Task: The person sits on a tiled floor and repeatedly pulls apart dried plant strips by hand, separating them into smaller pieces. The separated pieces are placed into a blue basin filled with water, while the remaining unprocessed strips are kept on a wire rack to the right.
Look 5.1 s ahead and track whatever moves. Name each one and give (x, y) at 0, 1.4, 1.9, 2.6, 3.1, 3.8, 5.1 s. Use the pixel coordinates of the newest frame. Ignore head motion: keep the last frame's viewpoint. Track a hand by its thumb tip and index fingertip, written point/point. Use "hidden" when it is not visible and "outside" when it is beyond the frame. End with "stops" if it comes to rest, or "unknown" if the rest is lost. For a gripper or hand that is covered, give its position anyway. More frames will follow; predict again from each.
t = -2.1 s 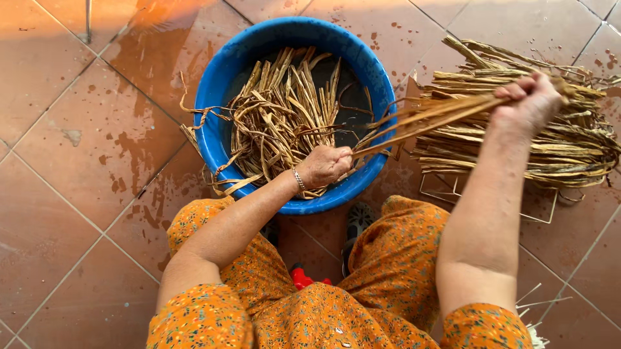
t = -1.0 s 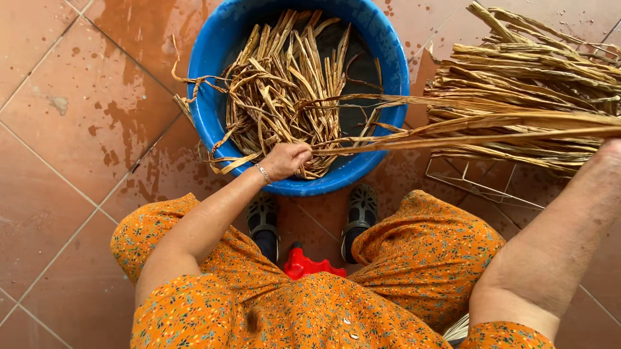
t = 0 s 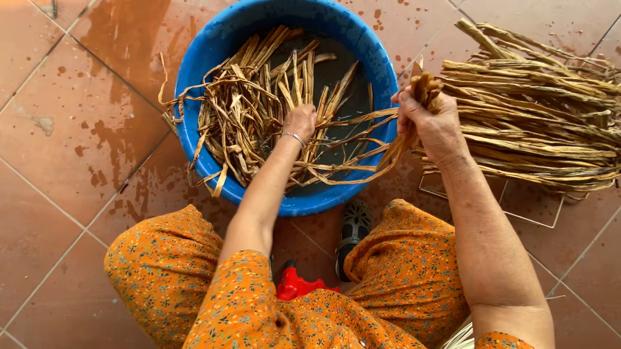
thick bundle of dried plant strips: (412, 121) (351, 105) (383, 94) (410, 123) (416, 133) (443, 162) (431, 167)
left hand: (316, 116)/(311, 120) (342, 90)/(342, 76) (369, 118)/(361, 117) (370, 161)/(363, 162) (365, 177)/(363, 177) (330, 203)/(325, 204) (285, 161)/(279, 168)
right hand: (404, 92)/(400, 99) (366, 49)/(360, 53) (410, 48)/(402, 51) (461, 89)/(462, 83) (486, 98)/(489, 93) (554, 136)/(556, 127) unknown

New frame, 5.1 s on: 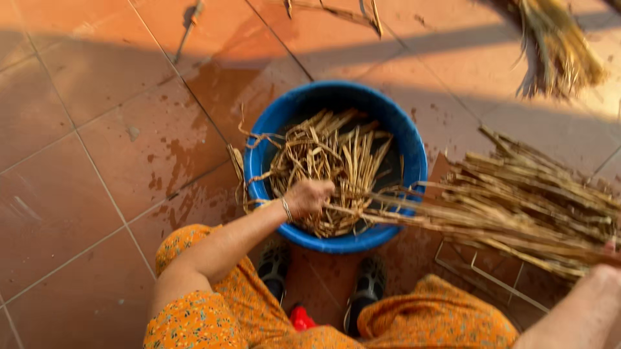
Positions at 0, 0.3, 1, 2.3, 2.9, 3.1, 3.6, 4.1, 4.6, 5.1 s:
thick bundle of dried plant strips: (466, 225) (497, 194) (441, 191) (389, 168) (413, 162) (419, 164) (460, 198) (470, 212) (452, 180) (439, 175)
left hand: (330, 192)/(323, 197) (327, 163)/(326, 162) (333, 179)/(326, 175) (385, 142)/(392, 132) (402, 172)/(400, 179) (401, 184)/(398, 192) (377, 216)/(376, 219) (342, 214)/(338, 216) (330, 179)/(330, 182) (345, 157)/(344, 157)

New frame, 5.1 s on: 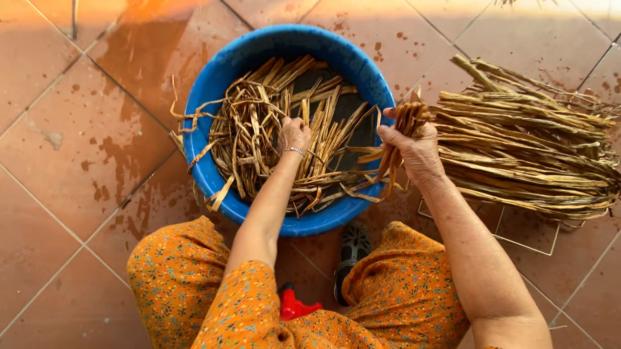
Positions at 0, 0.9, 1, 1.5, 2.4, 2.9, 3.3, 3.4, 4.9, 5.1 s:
thick bundle of dried plant strips: (400, 136) (355, 135) (353, 139) (378, 134) (439, 162) (463, 152) (446, 139) (441, 145) (382, 126) (396, 130)
left hand: (306, 127)/(305, 128) (336, 130)/(344, 126) (340, 127)/(349, 121) (363, 150)/(364, 164) (305, 202)/(301, 206) (277, 184)/(281, 184) (331, 149)/(323, 150) (329, 144)/(325, 143) (366, 141)/(370, 143) (362, 161)/(362, 168)
right hand: (384, 129)/(387, 118) (362, 107)/(341, 105) (358, 106)/(343, 104) (419, 85)/(410, 91) (570, 128)/(567, 130) (555, 111)/(539, 112) (482, 93)/(478, 98) (467, 94)/(468, 96) (413, 78)/(405, 84) (457, 77)/(449, 83)

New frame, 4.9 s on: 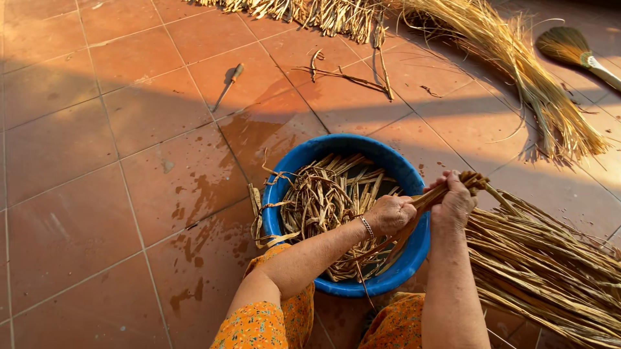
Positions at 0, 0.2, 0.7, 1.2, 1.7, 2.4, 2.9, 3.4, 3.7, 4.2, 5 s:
thick bundle of dried plant strips: (425, 201) (436, 208) (466, 240) (475, 272) (483, 242) (388, 200) (371, 165) (348, 148) (349, 184) (343, 220) (340, 159)
left hand: (410, 207)/(413, 212) (403, 224)/(401, 232) (376, 255)/(371, 263) (343, 259)/(338, 264) (323, 235)/(332, 220) (388, 219)/(391, 211) (385, 173)/(386, 175) (324, 84)/(315, 99) (336, 158)/(333, 156) (329, 218)/(335, 202) (355, 133)/(357, 138)
right hand: (456, 170)/(449, 174) (493, 179)/(486, 181) (561, 227)/(556, 226) outside outside (459, 174)/(461, 152) (388, 216)/(419, 163) (376, 192)/(380, 192) (387, 184)/(394, 182) (352, 239)/(352, 230) (365, 217)/(379, 170)

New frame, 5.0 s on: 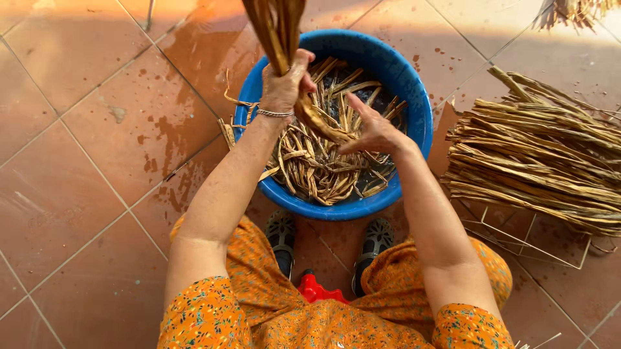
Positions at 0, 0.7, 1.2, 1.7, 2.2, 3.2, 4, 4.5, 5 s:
thick bundle of dried plant strips: (296, 92) (244, 72) (245, 63) (262, 101) (264, 103) (588, 119) (573, 129) hidden hidden
left hand: (305, 53)/(311, 59) outside/(131, 6) (86, 7)/(120, 13) (83, 43)/(108, 50) (136, 69)/(141, 74) (471, 77)/(469, 85) (411, 97)/(407, 93) (356, 176)/(349, 139) (310, 180)/(314, 169)
right hand: (341, 155)/(349, 93) (336, 127)/(336, 125) (410, 32)/(405, 28) (369, 132)/(379, 125) (363, 119)/(365, 112) outside (527, 139)/(542, 121) (469, 136)/(474, 122) (426, 151)/(428, 138)

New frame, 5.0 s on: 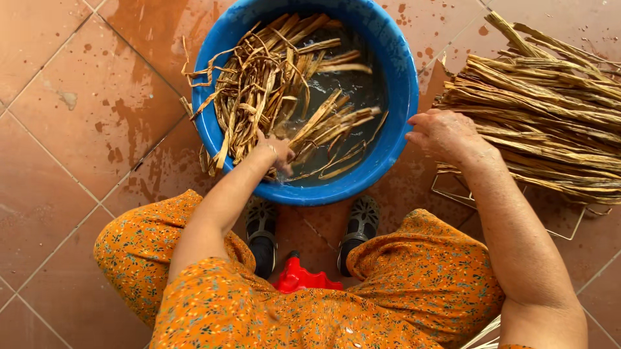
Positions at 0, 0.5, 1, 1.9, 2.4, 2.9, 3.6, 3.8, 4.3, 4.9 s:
thin bunch of dried plant strips: hidden (337, 106) (356, 93) (425, 77) (435, 106) (445, 111) (428, 44) (423, 50) (425, 84) (520, 101)
left hand: (287, 168)/(291, 156) (331, 120)/(326, 117) (348, 98)/(351, 94) (423, 88)/(421, 91) (428, 125)/(427, 127) (405, 142)/(406, 143) (401, 78)/(415, 63) (395, 91)/(408, 98) (394, 116)/(405, 107) (288, 169)/(291, 160)
right hand: (405, 139)/(409, 123) (385, 141)/(387, 129) (377, 66)/(362, 64) (440, 47)/(430, 55) unknown

